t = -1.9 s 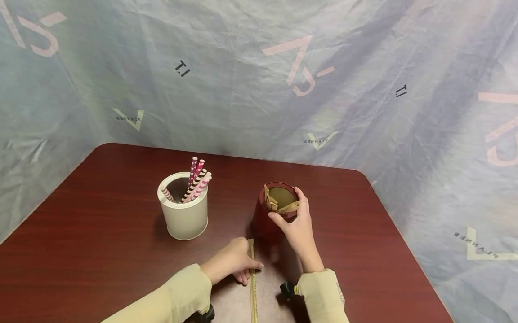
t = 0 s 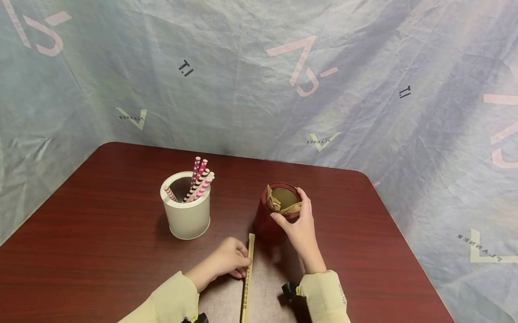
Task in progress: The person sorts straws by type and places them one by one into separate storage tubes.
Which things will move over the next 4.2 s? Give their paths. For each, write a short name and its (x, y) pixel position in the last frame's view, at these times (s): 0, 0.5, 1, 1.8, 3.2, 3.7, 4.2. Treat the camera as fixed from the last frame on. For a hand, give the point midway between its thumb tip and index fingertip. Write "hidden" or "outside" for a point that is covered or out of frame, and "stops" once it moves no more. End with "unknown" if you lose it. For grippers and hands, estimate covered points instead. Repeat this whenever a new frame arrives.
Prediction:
straw in brown paper wrapper: (247, 281) (240, 275) (239, 261) (241, 209) (259, 189) (272, 194) (272, 197)
left hand: (250, 264) (253, 254) (250, 238) (247, 202) (257, 180) (275, 189) (272, 192)

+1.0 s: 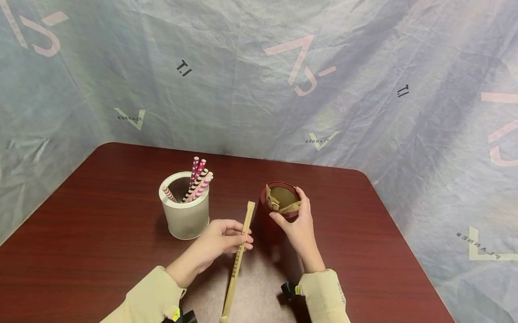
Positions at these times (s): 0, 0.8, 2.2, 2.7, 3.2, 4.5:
straw in brown paper wrapper: (238, 261) (240, 209) (258, 188) (271, 194) (271, 196) hidden
left hand: (249, 238) (246, 202) (255, 180) (274, 189) (270, 191) (192, 174)
right hand: (285, 199) (284, 199) (284, 199) (285, 199) (285, 199) (292, 212)

